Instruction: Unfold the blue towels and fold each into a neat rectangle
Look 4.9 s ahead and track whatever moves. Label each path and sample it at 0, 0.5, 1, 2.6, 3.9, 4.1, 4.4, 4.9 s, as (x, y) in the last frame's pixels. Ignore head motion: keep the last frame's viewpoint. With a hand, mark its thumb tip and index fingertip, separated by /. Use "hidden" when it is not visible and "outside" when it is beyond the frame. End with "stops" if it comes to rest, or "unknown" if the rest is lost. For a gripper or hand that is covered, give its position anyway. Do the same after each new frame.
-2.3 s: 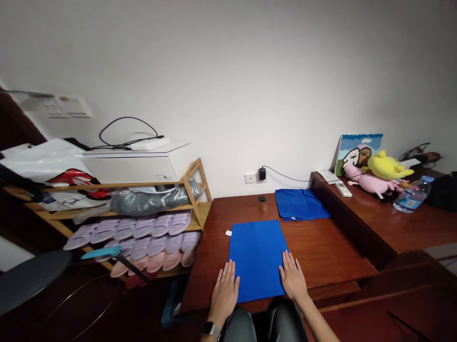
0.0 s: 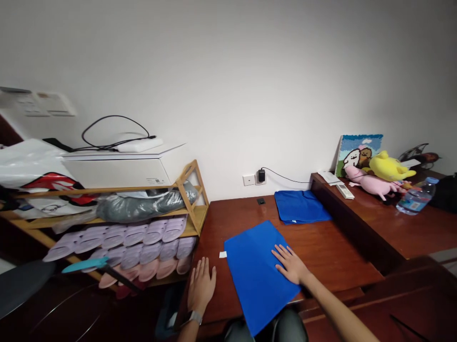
small blue towel with white tag: (261, 269) (267, 264) (267, 264) (267, 264) (271, 281) (281, 283) (308, 263) (297, 218)
small blue towel with white tag: (301, 206) (301, 206) (299, 209) (301, 218) (301, 218) (301, 218) (301, 218) hidden
left hand: (212, 269)/(207, 258) (211, 270)/(208, 258) (211, 270)/(206, 259) (226, 244)/(226, 241) (251, 246)/(252, 242) (262, 243)/(261, 245) (272, 233)/(272, 235) (271, 203)/(266, 201)
right hand: (276, 266)/(271, 251) (290, 231)/(287, 225) (290, 230)/(284, 223) (320, 275)/(318, 285) (316, 257)/(313, 261) (325, 255)/(323, 258) (352, 241)/(346, 241) (315, 198)/(313, 195)

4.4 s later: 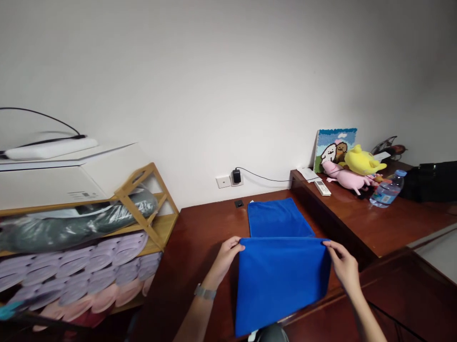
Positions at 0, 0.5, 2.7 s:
small blue towel with white tag: (281, 278) (275, 222) (295, 261)
left hand: (244, 245)/(245, 247) (247, 207)/(243, 205) (201, 291)/(204, 284)
right hand: (329, 245)/(324, 245) (294, 198)/(292, 195) (322, 268)/(328, 262)

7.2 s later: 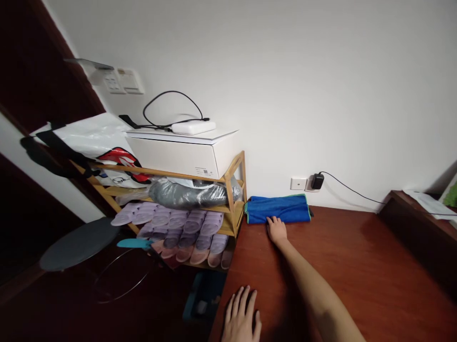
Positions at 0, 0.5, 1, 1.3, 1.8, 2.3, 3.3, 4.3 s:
blue towel with green trim: (278, 215) (279, 241) (282, 271) (283, 269) (287, 275) outside hidden hidden
left hand: (251, 312)/(256, 288) (253, 312)/(257, 288) (253, 310)/(257, 288) (253, 310)/(257, 289) (255, 309)/(257, 289) (247, 290)/(248, 272) unknown
right hand: (269, 225)/(266, 218) (274, 234)/(273, 225) (283, 247)/(286, 255) (283, 250)/(285, 246) (283, 241)/(279, 237) (287, 263)/(281, 262) outside unknown

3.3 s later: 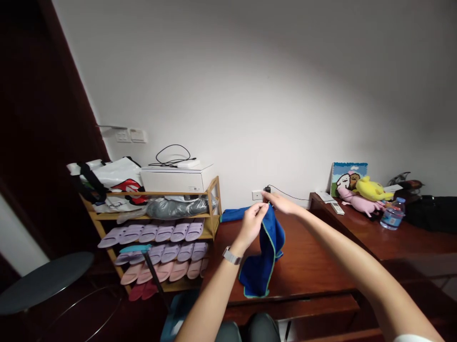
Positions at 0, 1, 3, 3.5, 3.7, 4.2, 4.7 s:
blue towel with green trim: (264, 255) (267, 264) (312, 280) (291, 253) (290, 243) (278, 261) (277, 267)
left hand: (267, 204)/(269, 210) (272, 219)/(272, 223) (234, 317)/(228, 317) (211, 240)/(206, 242) (201, 234)/(197, 235) (234, 225)/(232, 227) (241, 244)/(238, 238)
right hand: (259, 194)/(266, 205) (268, 228)/(274, 221) (367, 196)/(375, 209) unknown

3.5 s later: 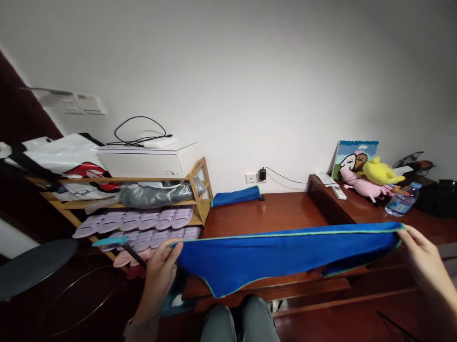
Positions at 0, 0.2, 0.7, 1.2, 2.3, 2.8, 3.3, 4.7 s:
blue towel with green trim: (286, 256) (284, 251) (270, 252) (269, 254) (267, 247) stops
left hand: (182, 244)/(180, 243) (168, 238)/(164, 237) (223, 213)/(221, 214) (232, 230)/(229, 224) (233, 225)/(229, 218) (240, 221)/(238, 215) (234, 225)/(230, 218) (255, 251)/(255, 240)

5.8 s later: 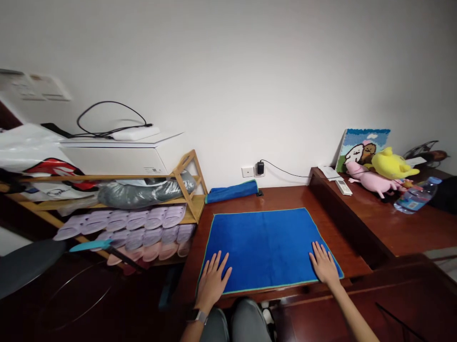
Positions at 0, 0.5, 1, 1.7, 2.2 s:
left hand: (229, 268)/(227, 253) (230, 248)/(229, 236) (227, 224)/(223, 216) (243, 222)/(241, 214) (224, 226)/(220, 218)
right hand: (311, 254)/(312, 243) (294, 238)/(295, 229) (294, 218)/(297, 211) (280, 218)/(281, 209) (302, 218)/(305, 212)

